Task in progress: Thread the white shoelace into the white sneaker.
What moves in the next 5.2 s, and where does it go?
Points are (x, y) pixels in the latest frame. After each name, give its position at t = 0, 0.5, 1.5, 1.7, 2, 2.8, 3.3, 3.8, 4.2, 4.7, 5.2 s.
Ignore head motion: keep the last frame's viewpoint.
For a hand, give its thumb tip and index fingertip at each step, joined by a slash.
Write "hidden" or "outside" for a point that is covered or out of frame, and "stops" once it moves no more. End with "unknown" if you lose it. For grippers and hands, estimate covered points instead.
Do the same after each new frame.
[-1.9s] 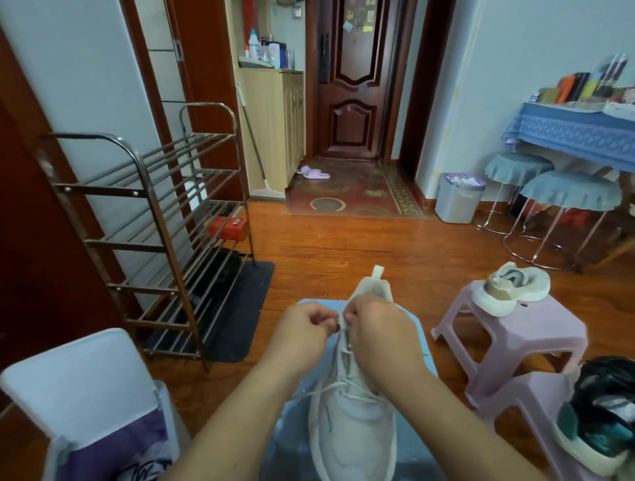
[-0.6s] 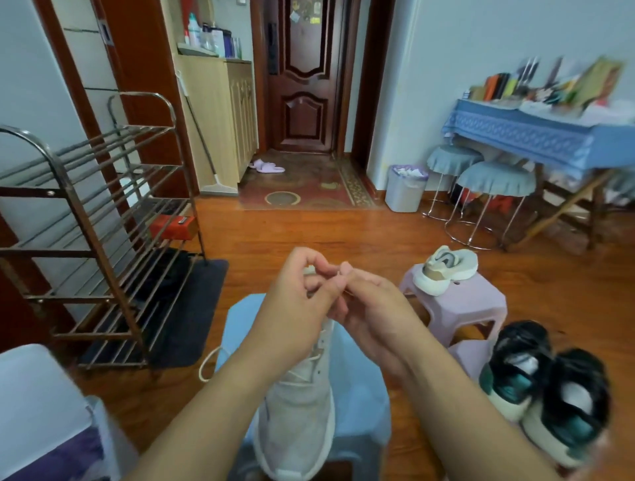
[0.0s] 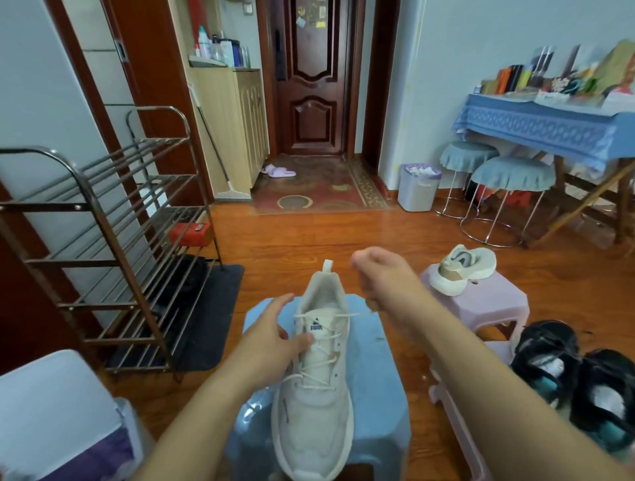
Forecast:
white shoelace: (322, 349) (318, 343) (317, 349) (315, 350) (276, 362) (346, 383) (336, 376) (339, 373) (340, 374) (337, 368) (299, 365)
left hand: (315, 329)/(299, 292) (315, 327)/(311, 296) (314, 314)/(310, 301) (297, 318)/(285, 304) (251, 272)/(269, 254) (326, 306)/(342, 279) (323, 358)/(329, 366) (331, 369)/(344, 379) (335, 366)/(355, 362) (332, 365)/(333, 370) (128, 299)/(133, 299)
right hand: (353, 255)/(351, 270) (314, 289)/(324, 304) (324, 307)/(323, 312) (334, 289)/(329, 290) (269, 394)/(246, 370) (322, 347)/(321, 345) (354, 362)/(352, 372) (354, 365)/(355, 377) (350, 371)/(346, 382) (344, 372)/(324, 357) (361, 355)/(325, 352)

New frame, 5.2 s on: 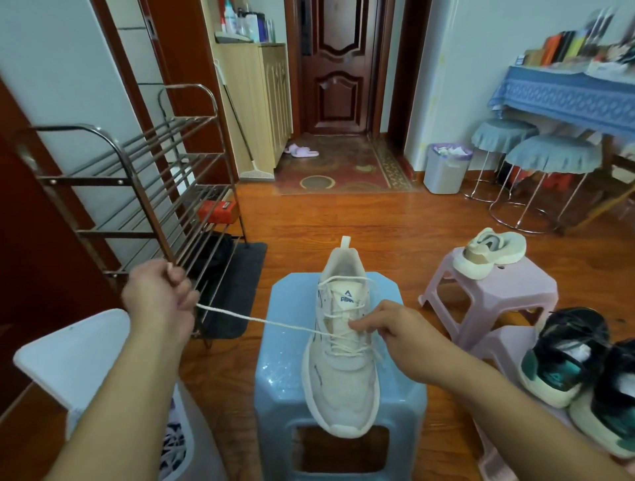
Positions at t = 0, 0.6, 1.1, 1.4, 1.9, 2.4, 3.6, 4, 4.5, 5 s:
white shoelace: (322, 333) (330, 326) (321, 328) (319, 332) (331, 337) (329, 326) (332, 326) (349, 322) stops
left hand: (170, 265)/(175, 265) (262, 286)/(257, 296) (199, 276)/(198, 286) (202, 301)/(199, 310) (289, 313)/(296, 309) (315, 315)/(315, 324) (327, 321)/(328, 320) (332, 323)/(344, 311) (338, 345)/(342, 308) (336, 346)/(341, 307)
right hand: (381, 327)/(347, 322) (389, 330)/(345, 317) (361, 346)/(351, 340) (363, 342)/(350, 320) (354, 316)/(343, 314) (343, 324)/(334, 323) (339, 320)/(336, 324) (395, 271)/(390, 272) (363, 317)/(377, 319) (387, 304)/(395, 310)

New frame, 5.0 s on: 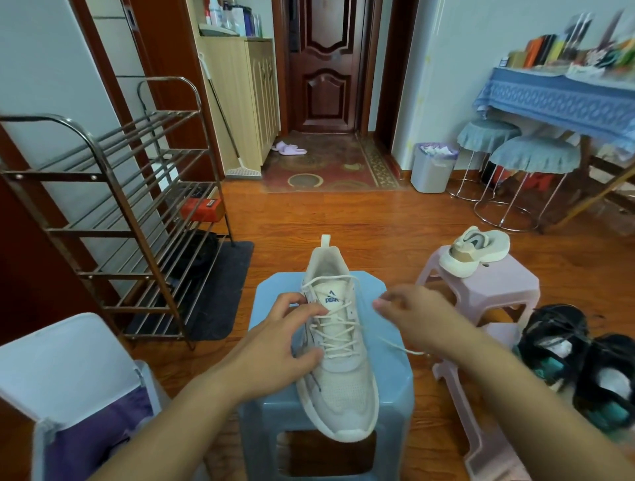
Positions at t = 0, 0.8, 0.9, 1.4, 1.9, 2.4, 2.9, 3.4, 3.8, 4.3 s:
white shoelace: (339, 327) (347, 329) (343, 327) (349, 335) (350, 335) (351, 332) (352, 338) (326, 308) (333, 323) (325, 317)
left hand: (322, 349)/(328, 309) (334, 357)/(331, 309) (325, 345)/(324, 305) (339, 317)/(349, 312) (346, 313)/(358, 300) (348, 311)/(356, 301) (342, 308)/(344, 316) (176, 262)/(184, 250) (318, 323)/(304, 325) (227, 298)/(214, 313)
right hand: (375, 304)/(383, 311) (390, 335)/(397, 348) (391, 319)/(394, 334) (374, 314)/(373, 316) (358, 313)/(359, 321) (352, 316)/(355, 323) (354, 311)/(359, 302) (354, 287)/(336, 295) stops

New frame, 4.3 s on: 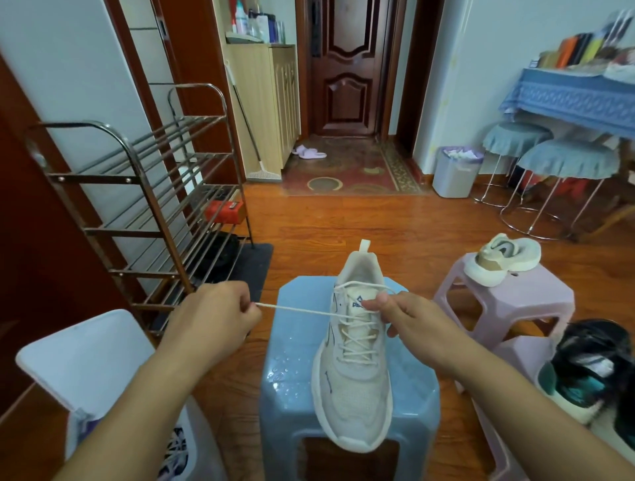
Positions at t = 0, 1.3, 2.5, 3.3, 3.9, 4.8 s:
white shoelace: (349, 322) (358, 341) (367, 334) (357, 334) (357, 338) (359, 331)
left hand: (252, 300)/(240, 314) (375, 364)/(353, 334) (361, 355)/(362, 321) (274, 331)/(289, 334) (342, 320)/(335, 318) (349, 322)/(334, 319)
right hand: (379, 290)/(359, 301) (368, 332)/(368, 322) (435, 353)/(448, 359) (415, 315)/(397, 312) (363, 317)/(355, 308) (354, 298)/(355, 292)

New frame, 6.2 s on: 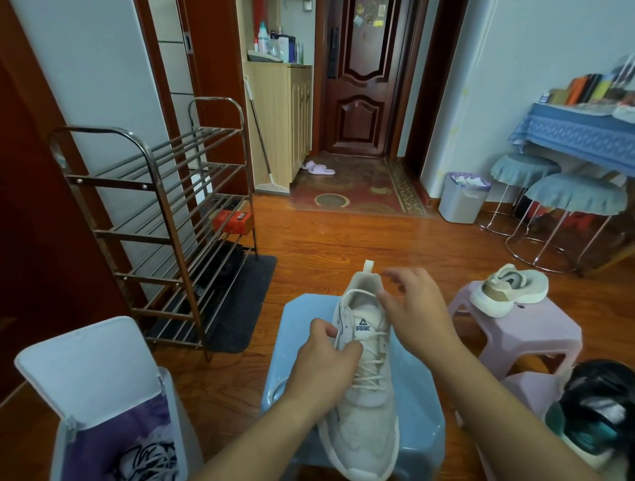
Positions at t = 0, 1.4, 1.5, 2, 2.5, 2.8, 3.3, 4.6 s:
white shoelace: (369, 357) (361, 362) (362, 360) (371, 363) (371, 363) (372, 361) (370, 360) (380, 350)
left hand: (354, 338)/(340, 333) (342, 333)/(357, 336) (342, 332)/(358, 334) (361, 340)/(360, 344) (368, 337)/(372, 340) (366, 341)/(379, 340) (365, 341)/(369, 337) (367, 354)/(377, 336)
right hand: (379, 288)/(381, 271) (377, 351)/(355, 344) (381, 348)/(364, 344) (395, 336)/(382, 334) (388, 343)/(385, 337) (388, 345)/(383, 337) (393, 380)/(390, 366) (462, 350)/(464, 356)

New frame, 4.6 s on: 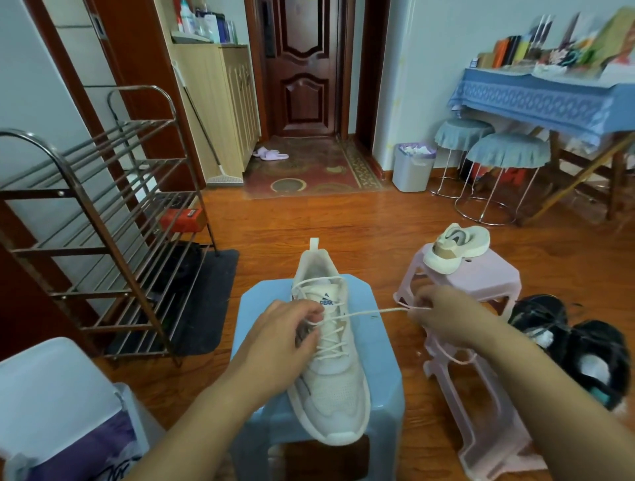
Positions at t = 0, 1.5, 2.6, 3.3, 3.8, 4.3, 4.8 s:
white sneaker: (325, 344) (331, 345) (322, 343) (312, 343) stops
white shoelace: (335, 322) (342, 326) (324, 327) (309, 328) stops
left hand: (319, 329)/(328, 310) (337, 308)/(341, 312) (291, 304)/(284, 286) (244, 318)/(239, 315) (283, 304)/(279, 323) (283, 300)/(284, 313) (281, 297)/(278, 310)
right hand: (409, 308)/(411, 314) (341, 320)/(341, 321) (374, 314)/(322, 303) (365, 311)/(322, 306) (345, 289)/(324, 279) (319, 303)/(306, 294) (306, 299)/(293, 296)

